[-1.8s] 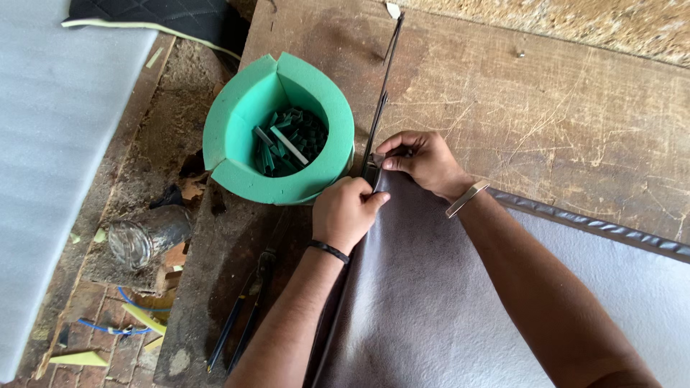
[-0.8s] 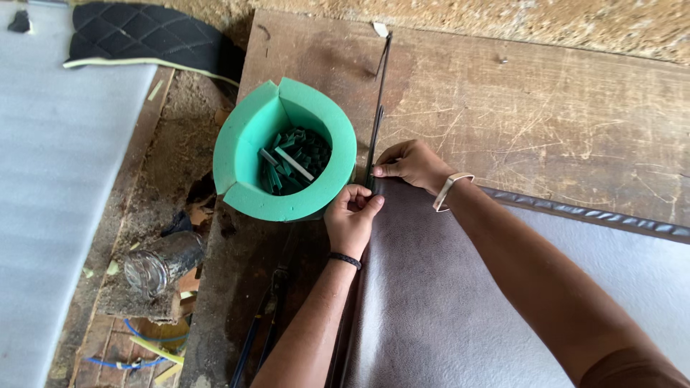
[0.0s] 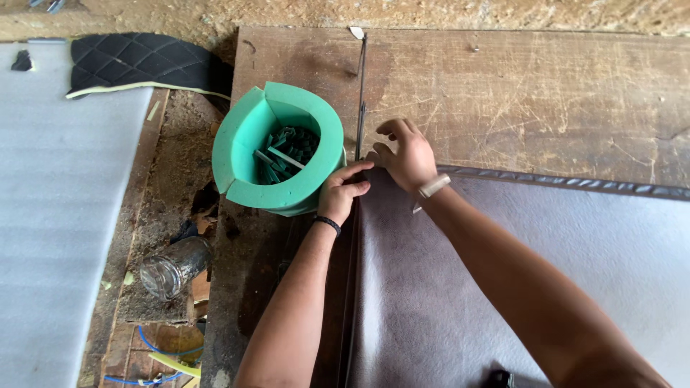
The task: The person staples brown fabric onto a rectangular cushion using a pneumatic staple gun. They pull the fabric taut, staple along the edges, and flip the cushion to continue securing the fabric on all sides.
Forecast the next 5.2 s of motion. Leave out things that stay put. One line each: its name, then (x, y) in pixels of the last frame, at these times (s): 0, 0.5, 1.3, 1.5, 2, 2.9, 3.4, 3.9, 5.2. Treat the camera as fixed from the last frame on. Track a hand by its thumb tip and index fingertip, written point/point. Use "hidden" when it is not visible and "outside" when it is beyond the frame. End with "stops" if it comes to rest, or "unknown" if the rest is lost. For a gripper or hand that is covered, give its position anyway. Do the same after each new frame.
blue pneumatic staple gun: (499, 379) (499, 379) (424, 169) (399, 152) (396, 149) (434, 123) (407, 114) (434, 144) (457, 280)
left hand: (369, 183)/(372, 164) (364, 193)/(367, 172) (360, 182)/(362, 159) (368, 174)/(368, 153) (370, 175)/(370, 154) (359, 176)/(368, 152) (351, 175)/(355, 147) (354, 174)/(353, 150) (250, 150)/(258, 140)
right hand: (374, 146)/(381, 128) outside (440, 193)/(446, 173) (420, 174)/(430, 162) (421, 174)/(434, 165) (425, 126)/(438, 140) (388, 116)/(399, 136) (427, 137)/(419, 150) (472, 276)/(441, 258)

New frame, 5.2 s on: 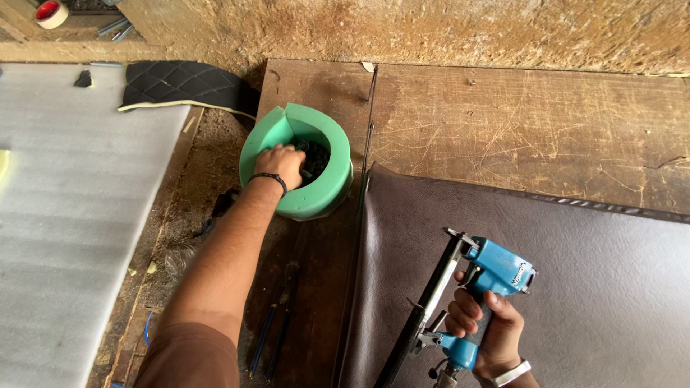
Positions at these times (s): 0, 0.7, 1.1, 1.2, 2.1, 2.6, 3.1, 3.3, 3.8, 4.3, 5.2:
blue pneumatic staple gun: (474, 293) (461, 305) (472, 308) (475, 309) (465, 270) (443, 178) (423, 168) (426, 166) (444, 173) (419, 201) outside
silver strip of staples: hidden (281, 144) (433, 274) (439, 281) hidden hidden hidden hidden hidden hidden hidden
left hand: (290, 173)/(298, 166) (288, 149)/(279, 141) (425, 282)/(413, 275) (434, 295)/(425, 282) (413, 257)/(442, 294) (385, 198)/(380, 185) (382, 197)/(378, 188) (382, 196)/(370, 185) (379, 200)/(367, 189) (369, 269)/(361, 262) outside
right hand: (488, 292)/(459, 277) (476, 301)/(444, 289) (490, 308)/(458, 294) (493, 311)/(460, 296) (470, 272)/(445, 263) (433, 181)/(438, 183) (415, 171)/(417, 179) (419, 169)/(420, 179) (436, 178)/(437, 187) (413, 221)/(431, 215) outside

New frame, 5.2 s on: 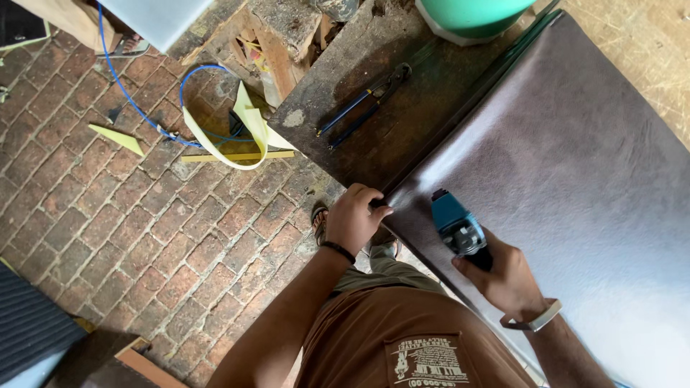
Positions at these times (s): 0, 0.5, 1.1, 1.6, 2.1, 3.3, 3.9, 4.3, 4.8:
blue pneumatic staple gun: (460, 230) (426, 248) (448, 238) (462, 246) (458, 258) stops
left hand: (390, 211)/(378, 199) (387, 201)/(371, 194) (381, 209)/(373, 197) (381, 204)/(373, 195) (382, 206)/(377, 193) (389, 202)/(377, 200) (386, 198)/(378, 197) (387, 196)/(370, 180) (384, 200)/(379, 186)
right hand: (456, 260)/(467, 232) (423, 276)/(438, 238) (449, 272)/(459, 229) (457, 272)/(464, 248) (398, 195)/(396, 183) (390, 190)/(391, 186) (388, 188)/(392, 185) (383, 183)/(390, 177) (440, 238)/(455, 227)

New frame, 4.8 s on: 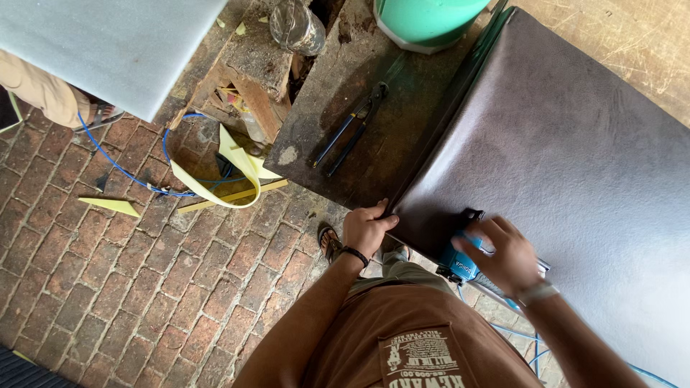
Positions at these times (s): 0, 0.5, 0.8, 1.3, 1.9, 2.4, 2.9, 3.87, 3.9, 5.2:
blue pneumatic staple gun: (483, 257) (470, 236) (444, 219) (436, 217) (434, 226) (429, 232) (421, 227) (564, 70) (565, 65) (555, 90)
left hand: (396, 218)/(387, 205) (392, 215)/(389, 209) (394, 214)/(390, 203) (392, 215)/(388, 203) (354, 222)/(368, 208) (347, 217)/(361, 202) (365, 182)/(374, 175) (493, 100)/(473, 111) (494, 100)/(474, 113) (485, 129)/(463, 142)
right hand: (457, 246)/(469, 234) (465, 259)/(475, 241) (447, 239)/(462, 241) (440, 236)/(459, 241) (446, 246)/(456, 239) (436, 248)/(441, 238) (426, 252)/(423, 225) (554, 108)/(567, 112) (556, 104)/(570, 109) (542, 127)/(556, 132)

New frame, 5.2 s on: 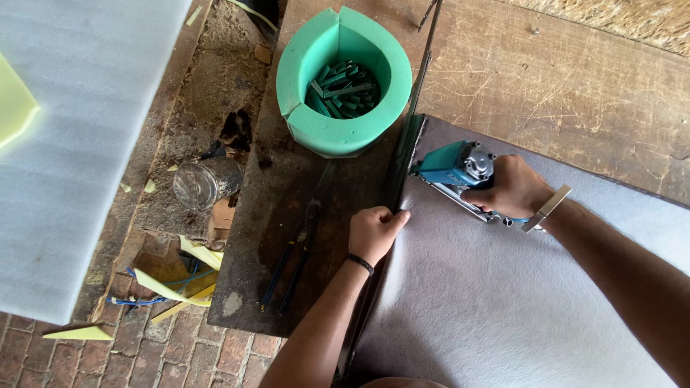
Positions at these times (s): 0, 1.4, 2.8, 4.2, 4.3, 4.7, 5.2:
blue pneumatic staple gun: (461, 172) (436, 206) (430, 245) (399, 287) (398, 279) (386, 299) outside
left hand: (407, 216)/(389, 236) (395, 227)/(385, 244) (383, 268)/(374, 267) (311, 310)/(313, 299) (312, 313)/(314, 303) (308, 304)/(313, 296) (417, 294)/(424, 292)
right hand: (464, 200)/(480, 198) (450, 232)/(461, 221) (442, 269)/(446, 255) (420, 312)/(420, 291) (417, 308)/(420, 288) (407, 322)/(395, 292) outside

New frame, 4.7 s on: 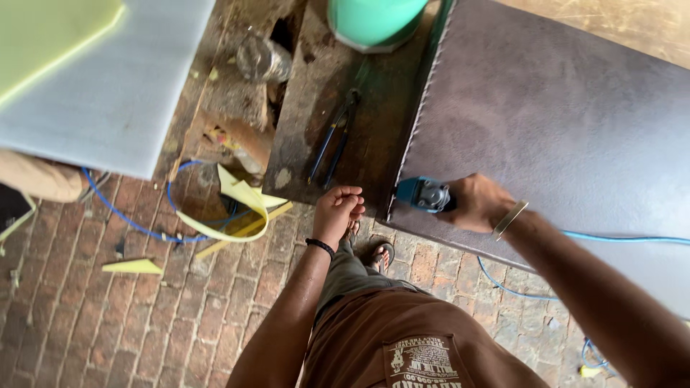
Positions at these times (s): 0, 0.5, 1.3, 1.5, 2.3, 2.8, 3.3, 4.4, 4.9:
blue pneumatic staple gun: (427, 195) (548, 305) outside outside outside outside outside outside outside
left hand: (353, 197)/(359, 192) (457, 196)/(464, 197) (624, 358)/(626, 356) outside outside outside outside outside outside
right hand: (443, 215)/(436, 193) (526, 316)/(539, 321) outside outside outside outside outside outside outside

